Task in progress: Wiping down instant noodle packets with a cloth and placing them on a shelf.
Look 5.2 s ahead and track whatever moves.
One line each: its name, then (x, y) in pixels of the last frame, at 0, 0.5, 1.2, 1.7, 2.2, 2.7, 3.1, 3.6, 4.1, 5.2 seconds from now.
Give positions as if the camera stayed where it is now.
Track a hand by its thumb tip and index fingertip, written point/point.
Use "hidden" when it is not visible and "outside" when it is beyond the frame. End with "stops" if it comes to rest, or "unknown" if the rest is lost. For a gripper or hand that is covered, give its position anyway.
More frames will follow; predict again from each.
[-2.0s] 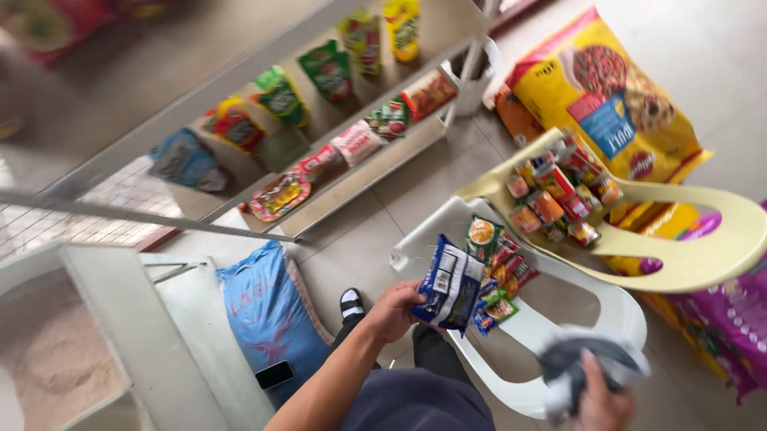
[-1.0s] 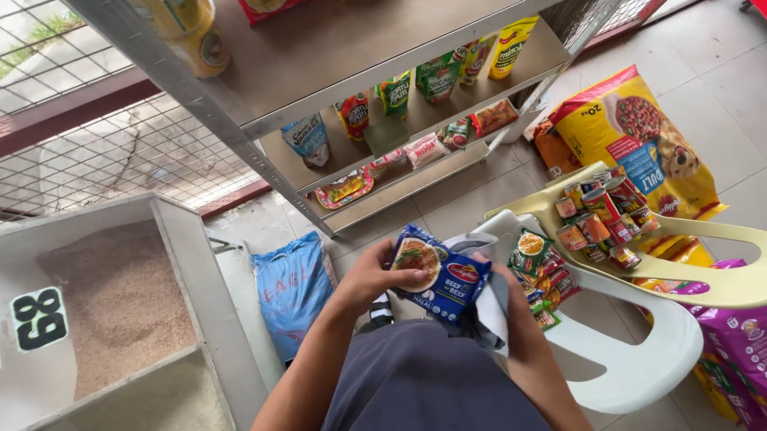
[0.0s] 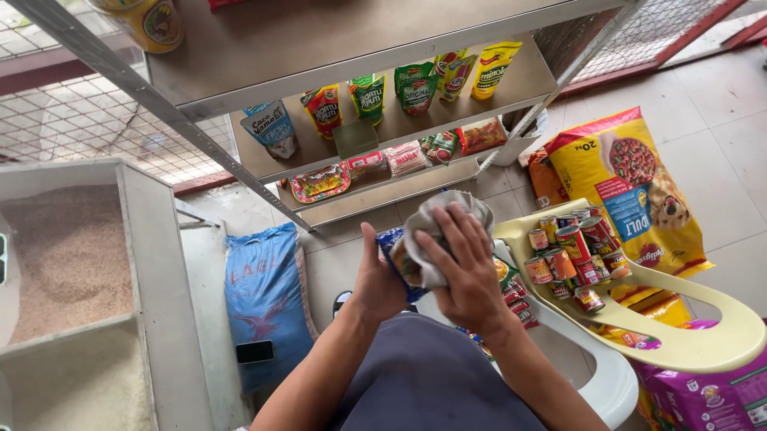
blue instant noodle packet: (405, 261) (385, 259) (376, 203) (363, 209) (378, 236) (390, 227) (382, 230) (380, 234) (385, 230) (398, 184)
gray wiping cloth: (443, 230) (417, 218) (339, 257) (353, 250) (399, 234) (422, 218) (405, 217) (410, 203) (418, 194) (403, 215)
left hand: (361, 226)/(432, 227) (357, 221)/(408, 211) (321, 196)/(381, 204) (319, 195)/(378, 206) (341, 200)/(402, 211) (356, 196)/(409, 198) (351, 195)/(410, 197) (354, 190)/(413, 196) (366, 182)/(421, 188) (368, 171)/(426, 178)
right hand: (431, 272)/(418, 233) (408, 259)/(387, 223) (338, 292)/(324, 254) (340, 280)/(346, 237) (387, 262)/(389, 229) (410, 249)/(407, 214) (399, 251)/(393, 214) (394, 235)/(391, 196) (401, 231)/(398, 193) (388, 246)/(396, 195)

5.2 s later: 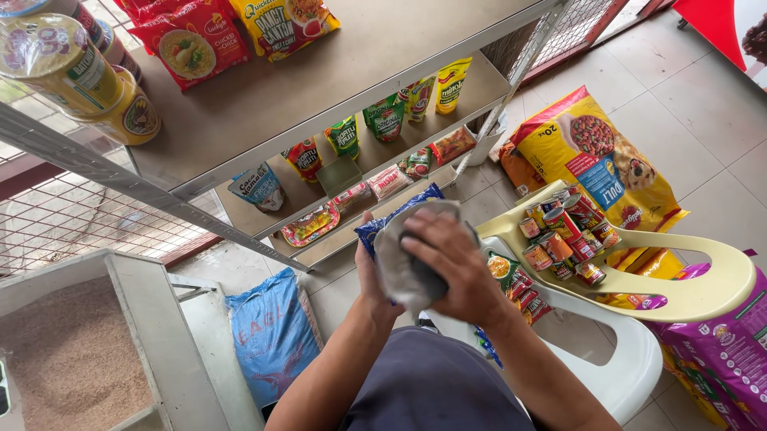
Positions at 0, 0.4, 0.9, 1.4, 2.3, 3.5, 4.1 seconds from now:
blue instant noodle packet: (398, 221) (412, 210) (412, 209) (388, 204) (368, 262) (401, 208) (383, 250)
gray wiping cloth: (417, 255) (400, 264) (397, 264) (389, 255) (398, 245) (386, 259) (412, 224)
left hand: (366, 216)/(423, 210) (366, 216)/(412, 209) (371, 214)/(419, 211) (351, 211)/(398, 202) (352, 224)/(403, 209) (364, 215)/(398, 206) (364, 214)/(412, 201)
right hand: (409, 288)/(406, 238) (395, 305)/(385, 261) (384, 297)/(380, 251) (383, 289)/(380, 240) (416, 273)/(392, 233) (396, 287)/(375, 259) (410, 264)/(397, 223)

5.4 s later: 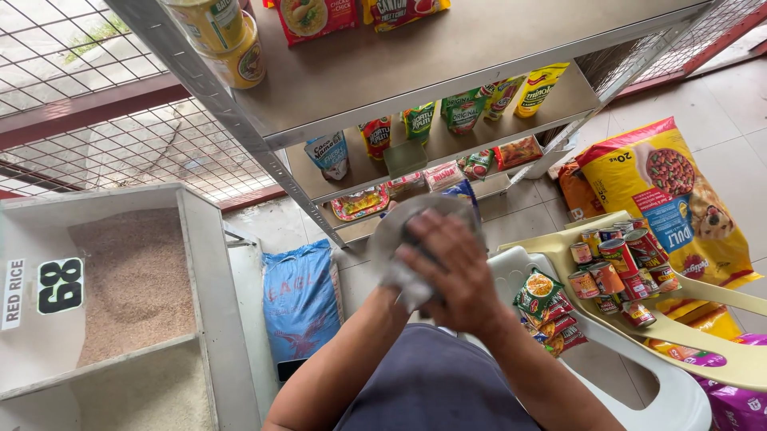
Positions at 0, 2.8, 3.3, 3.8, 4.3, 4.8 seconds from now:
blue instant noodle packet: (458, 196) hidden hidden (418, 210) (369, 262) (439, 250)
gray wiping cloth: (419, 243) (463, 244) (429, 255) (383, 269) (410, 243) (472, 237)
left hand: (405, 224)/(437, 212) (413, 212)/(442, 203) (406, 226)/(443, 211) (373, 238)/(406, 222) (367, 233)/(414, 223) (423, 221)/(469, 211)
right hand: (418, 286)/(403, 246) (702, 172)/(718, 64) (434, 309)/(440, 231) (395, 301)/(397, 244) (403, 294)/(408, 242) (459, 281)/(479, 212)

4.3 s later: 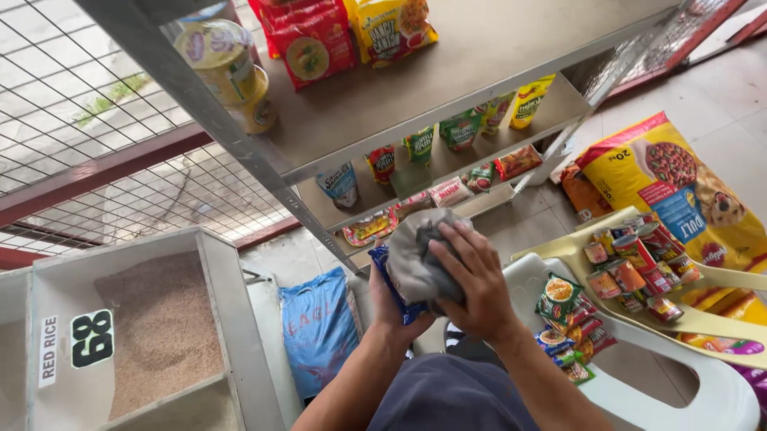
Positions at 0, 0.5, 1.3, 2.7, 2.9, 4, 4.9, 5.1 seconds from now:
blue instant noodle packet: (389, 278) (454, 259) (523, 214) (529, 217) (525, 226) (461, 220) (449, 250) (461, 220)
gray wiping cloth: (427, 255) (485, 243) (544, 245) (553, 247) (549, 256) (477, 270) (483, 229) (464, 287)
left hand: (383, 250)/(427, 235) (436, 233)/(478, 218) outside unknown
right hand: (427, 304)/(425, 254) (479, 286)/(488, 217) (562, 217)/(508, 200) (566, 216)/(516, 200) (563, 224)/(514, 206) (497, 292)/(477, 251) (497, 269)/(474, 237) (492, 296)/(459, 278)

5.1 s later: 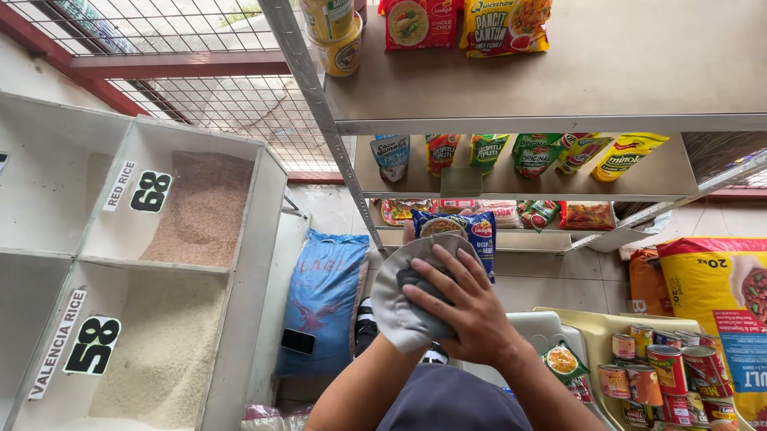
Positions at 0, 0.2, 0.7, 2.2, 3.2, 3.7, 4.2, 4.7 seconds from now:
blue instant noodle packet: (455, 235) (430, 269) (427, 250) (459, 242) (423, 256) (467, 250) (500, 286) (494, 296)
gray wiping cloth: (416, 291) (465, 244) (468, 254) (427, 291) (462, 253) (420, 291) (467, 320) (536, 321)
left hand: (403, 236)/(441, 228) (414, 230)/(469, 218) (414, 224)/(475, 214) (417, 238)/(466, 226) (410, 228)/(457, 221) (430, 232)/(473, 246) (480, 259)/(522, 292) (495, 265)/(540, 298)
right hand: (440, 316)/(413, 280) (456, 287)/(453, 239) (461, 293)/(464, 247) (439, 324)/(419, 289) (450, 296)/(445, 253) (414, 325)/(421, 282) (446, 349)/(463, 312) (482, 344)/(515, 310)

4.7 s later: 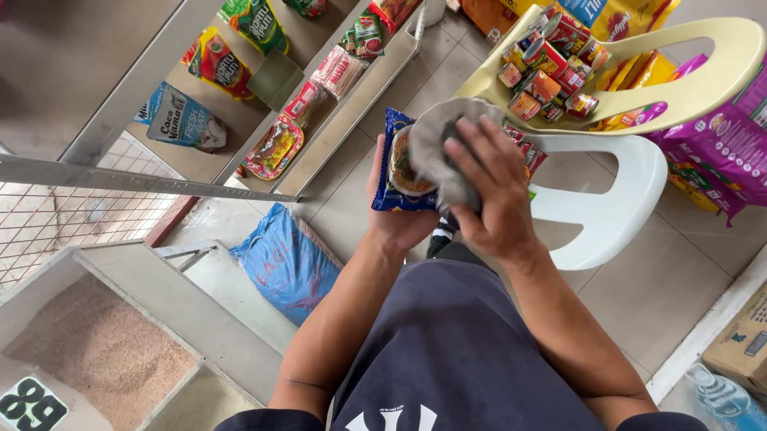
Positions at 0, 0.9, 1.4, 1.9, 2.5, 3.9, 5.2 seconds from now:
blue instant noodle packet: (407, 164) (385, 174) (372, 175) (379, 178) (356, 159) (401, 118) (399, 126)
gray wiping cloth: (453, 150) (429, 162) (414, 171) (422, 166) (391, 181) (399, 186) (400, 194)
left hand: (382, 140)/(439, 126) (342, 149)/(408, 127) (335, 152)/(402, 129) (328, 155)/(397, 133) (323, 147)/(394, 125) (347, 131)/(423, 114) (343, 136)/(424, 119)
right hand: (436, 212)/(431, 159) (429, 204)/(418, 164) (418, 215)/(398, 178) (425, 210)/(411, 165) (396, 221)/(382, 168) (413, 218)/(395, 174) (408, 228)/(394, 181)

